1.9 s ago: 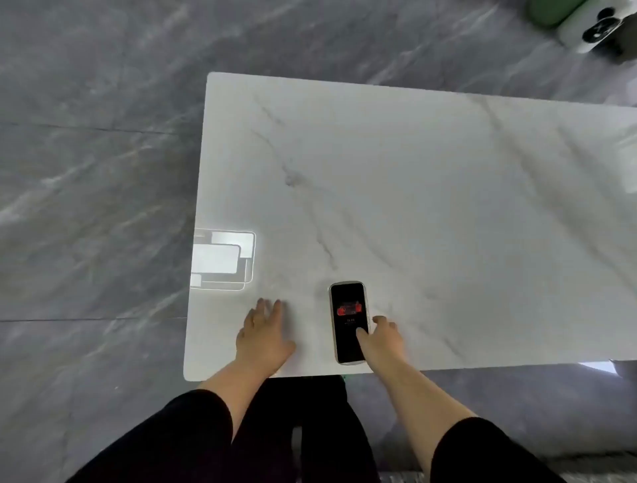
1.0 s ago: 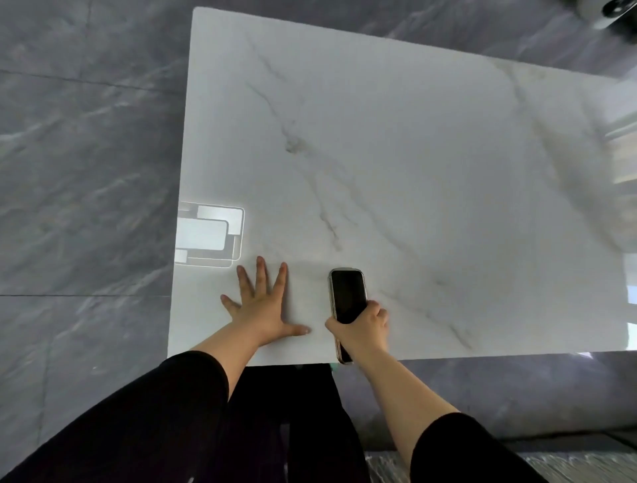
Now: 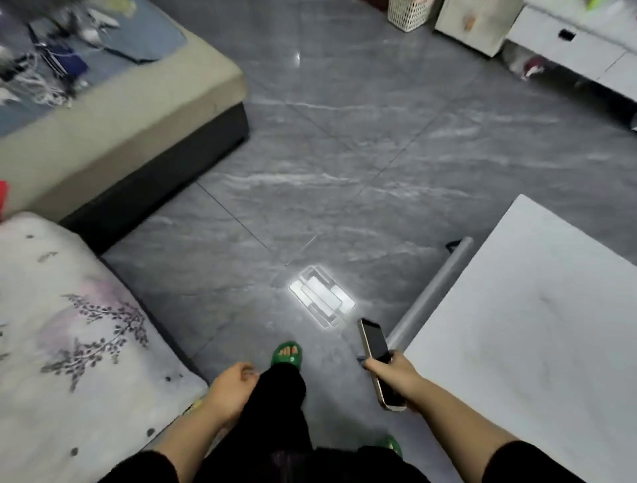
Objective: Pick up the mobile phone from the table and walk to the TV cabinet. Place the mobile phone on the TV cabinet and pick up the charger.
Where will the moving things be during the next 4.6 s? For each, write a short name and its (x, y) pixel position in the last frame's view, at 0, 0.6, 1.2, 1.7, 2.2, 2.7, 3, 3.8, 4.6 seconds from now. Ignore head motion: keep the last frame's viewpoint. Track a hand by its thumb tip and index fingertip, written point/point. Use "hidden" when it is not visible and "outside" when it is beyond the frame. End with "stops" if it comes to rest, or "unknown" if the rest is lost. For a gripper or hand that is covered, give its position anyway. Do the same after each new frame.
black phone in clear case: (382, 364) (429, 289) (490, 147) (561, 137) outside outside outside outside outside
left hand: (256, 376)/(253, 370) (329, 204)/(329, 205) (407, 87)/(411, 87) (535, 36)/(535, 40) (609, 25)/(604, 32) outside outside outside outside
right hand: (362, 365)/(371, 368) (416, 270)/(421, 282) (486, 125)/(488, 130) (559, 115)/(557, 120) outside outside outside outside outside

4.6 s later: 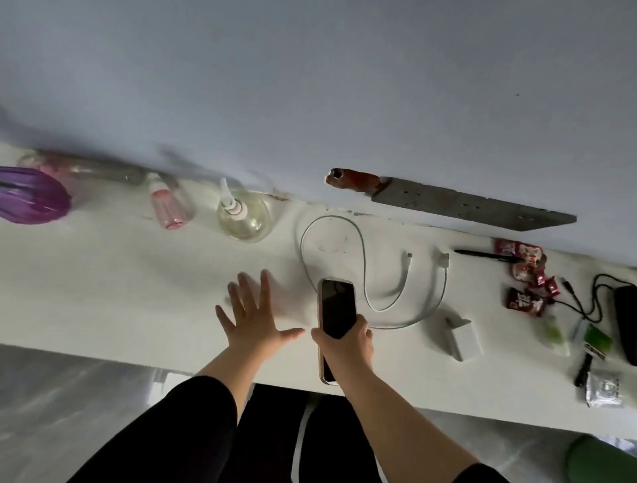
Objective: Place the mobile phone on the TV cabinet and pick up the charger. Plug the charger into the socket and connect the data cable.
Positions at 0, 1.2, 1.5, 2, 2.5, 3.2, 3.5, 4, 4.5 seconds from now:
black phone in clear case: (337, 327) (337, 312) stops
white charger plug: (465, 340) (465, 340) (457, 334) (409, 262) (401, 229) (405, 221) (406, 218) stops
left hand: (307, 327)/(259, 270) (326, 305)/(263, 272) (330, 307)/(262, 273) (304, 292)/(264, 272) (307, 292)/(260, 274) (309, 292)/(262, 274) stops
right hand: (315, 333)/(349, 320) (441, 347)/(480, 323) (443, 338)/(461, 335) (405, 253)/(396, 261) (400, 216)/(388, 233) (404, 218)/(398, 228) (406, 214)/(400, 226) (404, 210)/(399, 222) (442, 266)/(447, 270)

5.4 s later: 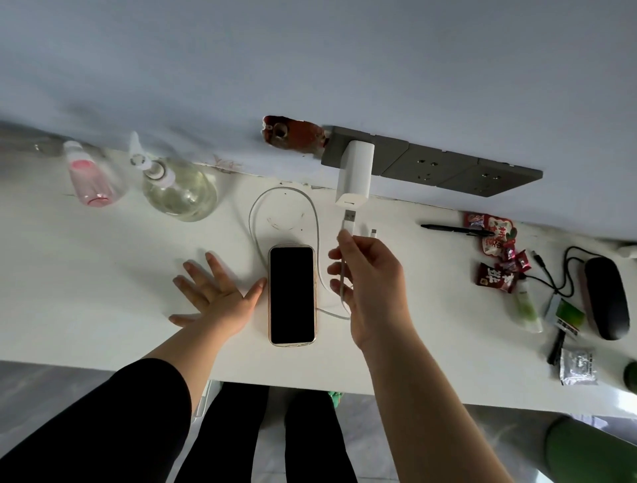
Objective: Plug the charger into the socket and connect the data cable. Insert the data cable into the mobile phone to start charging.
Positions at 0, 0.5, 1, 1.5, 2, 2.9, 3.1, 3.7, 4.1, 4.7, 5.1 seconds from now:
black phone in clear case: (293, 296) (293, 296) (293, 296) (293, 296) (293, 296) (290, 291) (293, 300) (219, 257) (189, 253) (197, 255) (182, 253)
white data cable: (317, 254) (316, 252) (315, 251) (318, 250) (317, 254) (334, 269) (342, 277) (345, 375) (324, 342) (321, 326) (323, 318)
left hand: (264, 277)/(209, 256) (264, 277)/(210, 256) (264, 278)/(210, 255) (264, 276)/(209, 257) (263, 276)/(209, 258) (316, 295)/(260, 270) (322, 294)/(263, 270) (185, 222)/(214, 204) (165, 217)/(179, 199) (175, 218)/(184, 197) (167, 214)/(157, 190)
right hand: (341, 233)/(336, 246) (341, 219)/(335, 231) (340, 215)/(337, 224) (382, 235)/(382, 246) (373, 265)/(373, 265) (400, 301)/(406, 301) (408, 308)/(413, 302) (435, 482)/(359, 398) (337, 426)/(322, 440) (311, 408)/(298, 445) (305, 400)/(294, 448)

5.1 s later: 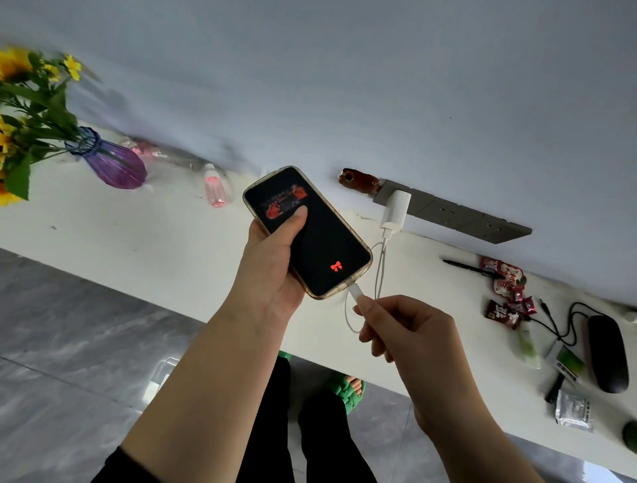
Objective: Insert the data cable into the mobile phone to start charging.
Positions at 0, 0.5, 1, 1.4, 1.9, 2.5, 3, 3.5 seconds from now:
black phone in clear case: (308, 232) (316, 236) (320, 234) (315, 241) (283, 255) (264, 277) (270, 268) (271, 267)
left hand: (309, 213)/(299, 202) (320, 218)/(307, 204) (324, 217)/(308, 203) (319, 221)/(307, 209) (229, 223)/(280, 225) (232, 260)/(239, 259) (235, 256)/(241, 249) (234, 256)/(240, 249)
right hand: (361, 296)/(353, 317) (365, 300)/(355, 318) (370, 296)/(358, 312) (356, 301)/(348, 321) (317, 242)/(297, 252) (272, 270)/(266, 275) (298, 260)/(287, 269) (302, 259)/(297, 277)

